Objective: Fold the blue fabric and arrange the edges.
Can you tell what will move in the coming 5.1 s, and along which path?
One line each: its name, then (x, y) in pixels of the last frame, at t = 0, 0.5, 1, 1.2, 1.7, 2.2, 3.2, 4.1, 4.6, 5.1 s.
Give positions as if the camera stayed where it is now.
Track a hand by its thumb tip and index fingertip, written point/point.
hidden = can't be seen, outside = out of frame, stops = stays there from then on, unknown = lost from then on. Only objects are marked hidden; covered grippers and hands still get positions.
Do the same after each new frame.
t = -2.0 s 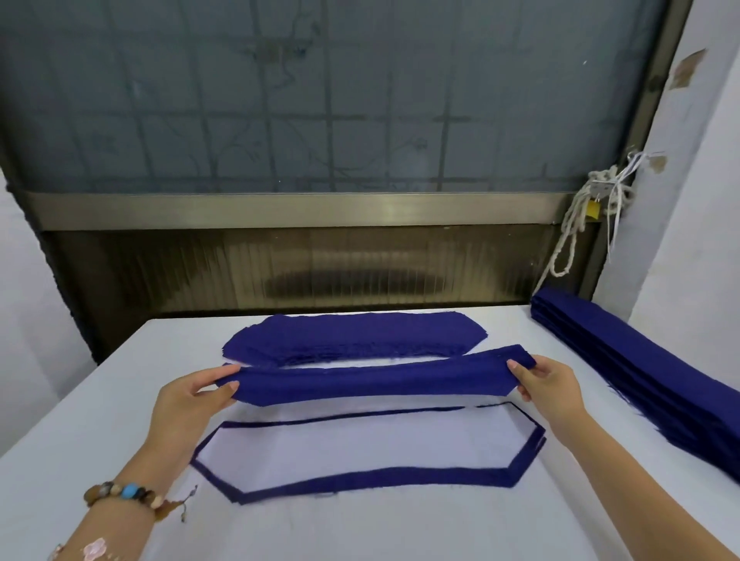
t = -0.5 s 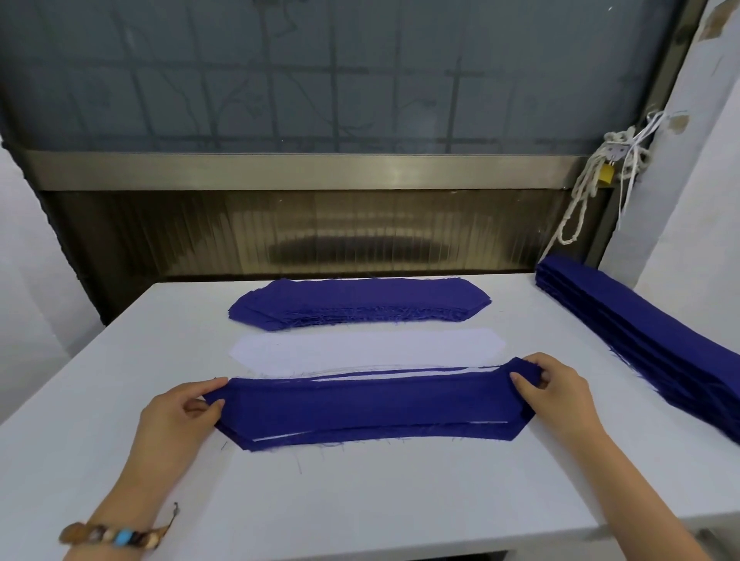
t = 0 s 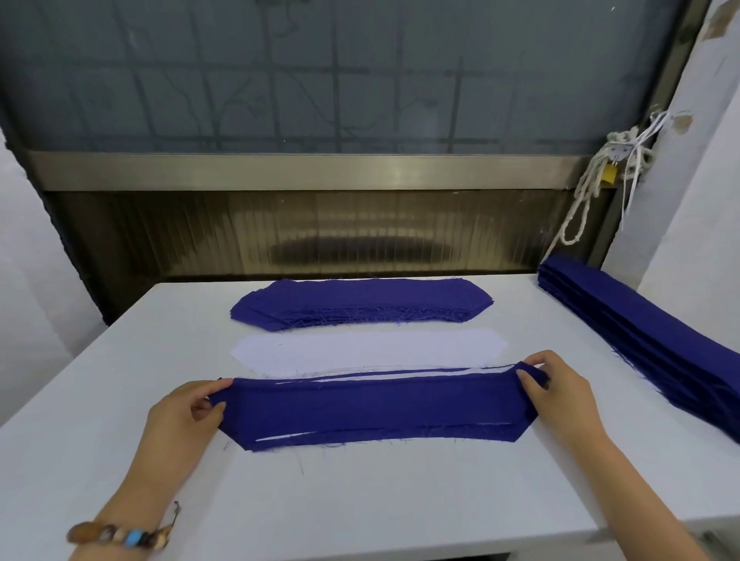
blue fabric piece: (377, 405) (376, 406) (375, 404) (374, 405) (372, 405) (373, 404) (347, 362) stops
left hand: (212, 410)/(229, 383) (208, 406)/(223, 381) (206, 407)/(222, 380) (206, 408)/(233, 386) (252, 418)/(248, 396) (265, 425)/(256, 390) (270, 288)/(279, 280) (284, 289)/(267, 276) (277, 289)/(269, 282) (285, 289)/(263, 285)
right hand: (524, 373)/(522, 368) (525, 375)/(525, 366) (523, 376)/(523, 367) (526, 379)/(520, 367) (497, 386)/(499, 378) (493, 385)/(489, 377) (358, 284)/(351, 281) (314, 301)/(322, 291) stops

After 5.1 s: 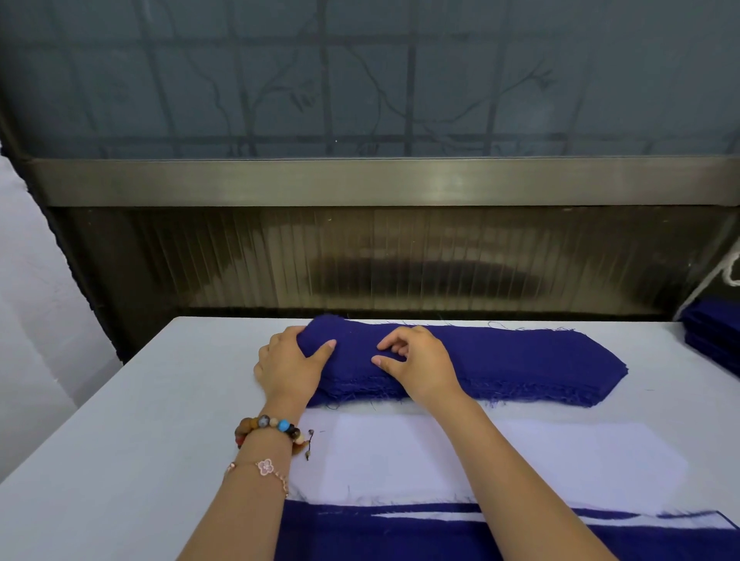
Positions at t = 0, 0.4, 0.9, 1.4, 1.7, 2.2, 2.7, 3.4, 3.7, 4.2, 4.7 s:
blue fabric piece: (458, 359) (458, 359) (458, 358) (456, 357) (454, 359) (455, 358) (468, 350) (440, 346) (451, 348) (456, 350) (459, 350)
left hand: (329, 337)/(300, 328) (319, 324)/(315, 326) (305, 323)/(305, 334) (309, 323)/(311, 318) (321, 328)/(315, 321) (315, 327)/(316, 329) (312, 325)/(313, 319) (312, 327)/(309, 326) (313, 328)/(311, 332) (318, 330)/(310, 324) (317, 328)/(321, 316)
right hand: (374, 355)/(379, 343) (372, 356)/(379, 344) (372, 355)/(379, 343) (373, 356)/(377, 344) (374, 355)/(378, 345) (375, 355)/(380, 343) (390, 343)/(402, 320) (536, 344)/(555, 338) (581, 347)/(600, 353) (594, 339)/(600, 353) (602, 339)/(599, 347)

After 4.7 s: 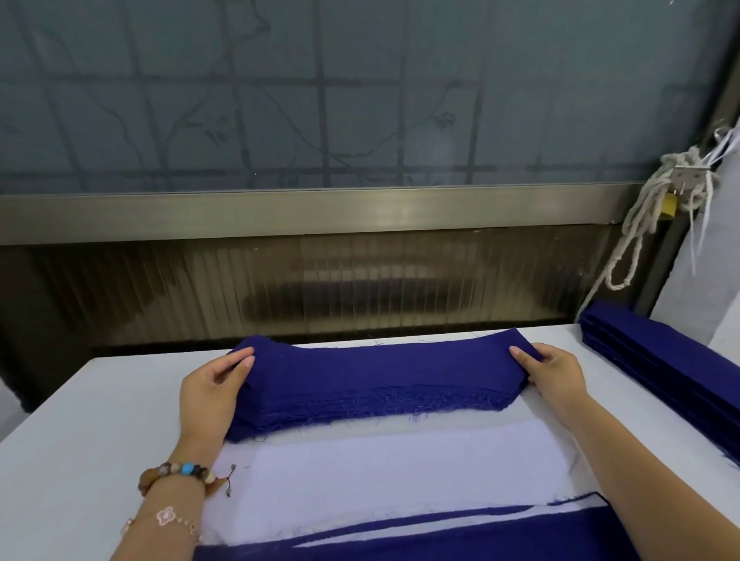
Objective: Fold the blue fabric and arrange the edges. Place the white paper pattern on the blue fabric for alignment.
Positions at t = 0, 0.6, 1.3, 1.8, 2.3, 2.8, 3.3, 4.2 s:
blue fabric piece: (384, 369) (390, 399) outside outside outside outside outside outside
left hand: (246, 360)/(250, 346) (209, 383)/(219, 366) outside outside outside outside outside (233, 475)/(226, 502)
right hand: (512, 346)/(511, 353) (547, 374)/(547, 385) (604, 486)/(611, 509) (611, 513)/(619, 537) (607, 512)/(618, 523) (612, 514)/(604, 518) (605, 515)/(602, 527) (519, 473)/(519, 484)

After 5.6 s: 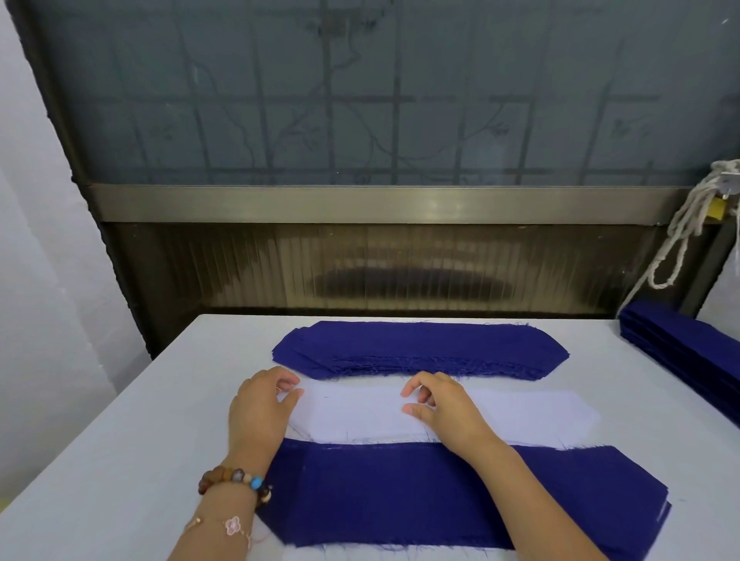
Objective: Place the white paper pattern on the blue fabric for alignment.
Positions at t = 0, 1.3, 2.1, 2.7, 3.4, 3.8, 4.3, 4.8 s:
white paper pattern: (407, 418) (402, 406) (424, 407) (430, 409) (430, 406) (429, 398) (437, 440) (442, 484)
left hand: (298, 387)/(297, 382) (290, 368)/(292, 366) (287, 385)/(288, 384) (288, 387)/(289, 388) (295, 376)/(294, 391) (285, 370)/(284, 368) (280, 410)/(267, 418) (281, 447)/(279, 438)
right hand: (403, 403)/(403, 394) (404, 403)/(402, 373) (458, 395)/(469, 386) (553, 396)/(572, 390) (562, 383)/(570, 387) (573, 369)/(583, 371) (590, 415)/(603, 426) (609, 452)/(618, 459)

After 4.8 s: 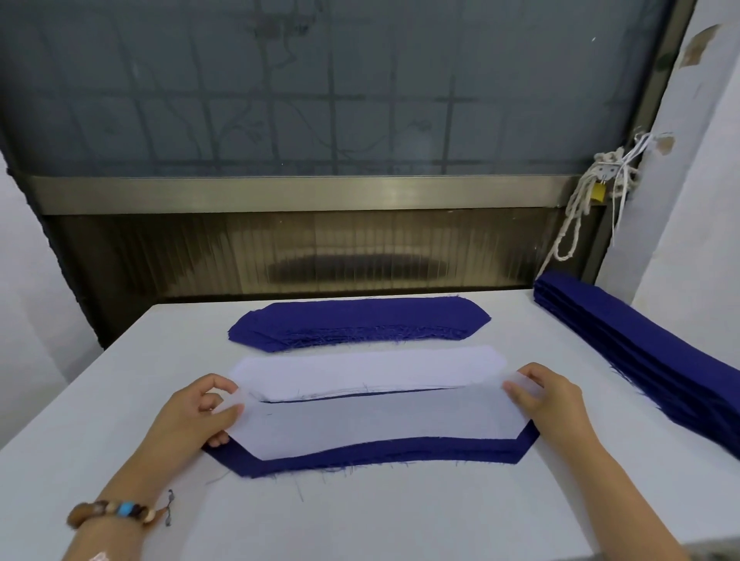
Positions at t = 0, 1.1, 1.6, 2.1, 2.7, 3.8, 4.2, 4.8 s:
left hand: (237, 407)/(235, 399) (236, 419)/(245, 399) (221, 423)/(237, 407) (231, 416)/(233, 415) (253, 367)/(263, 361) (285, 356)/(284, 353) (278, 359)/(276, 353) (273, 355)/(281, 352)
right hand: (509, 386)/(514, 390) (514, 390)/(508, 378) (516, 390)/(510, 379) (505, 394)/(502, 394) (468, 361)/(464, 360) (379, 360)/(378, 348) (379, 360)/(379, 348) (380, 360)/(374, 344)

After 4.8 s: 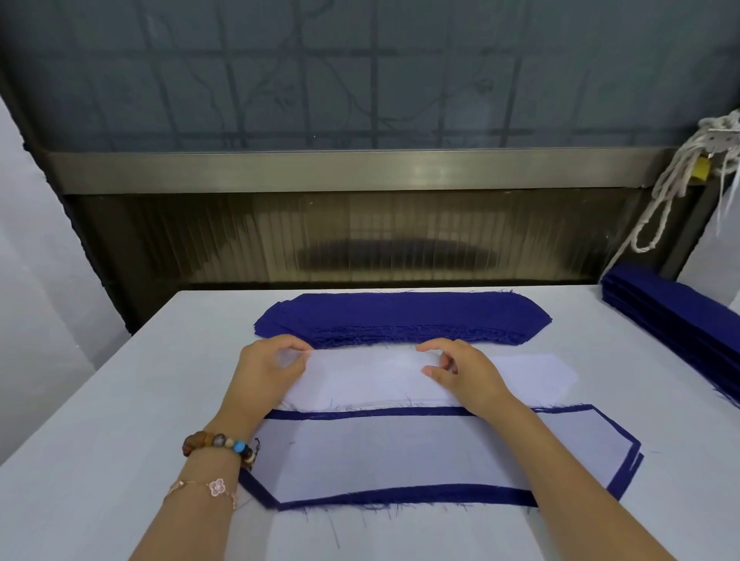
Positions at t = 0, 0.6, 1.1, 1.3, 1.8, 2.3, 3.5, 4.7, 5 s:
white paper pattern: (414, 378) (415, 378) (411, 377) (413, 379) (415, 379) (407, 367) (421, 442) (419, 448) (419, 448)
left hand: (302, 356)/(312, 353) (290, 359)/(302, 356) (289, 357)/(300, 353) (290, 357)/(299, 353) (288, 351)/(294, 348) (263, 333)/(258, 324) (253, 441)/(257, 428) (253, 439)/(230, 418) (246, 438)/(235, 420)
right hand: (423, 365)/(417, 346) (439, 354)/(440, 341) (508, 350)/(511, 346) (534, 352)/(547, 346) (559, 354)/(568, 356) (563, 338)/(568, 340) (594, 413)/(613, 408) (589, 400)/(607, 395) (589, 401)/(585, 398)

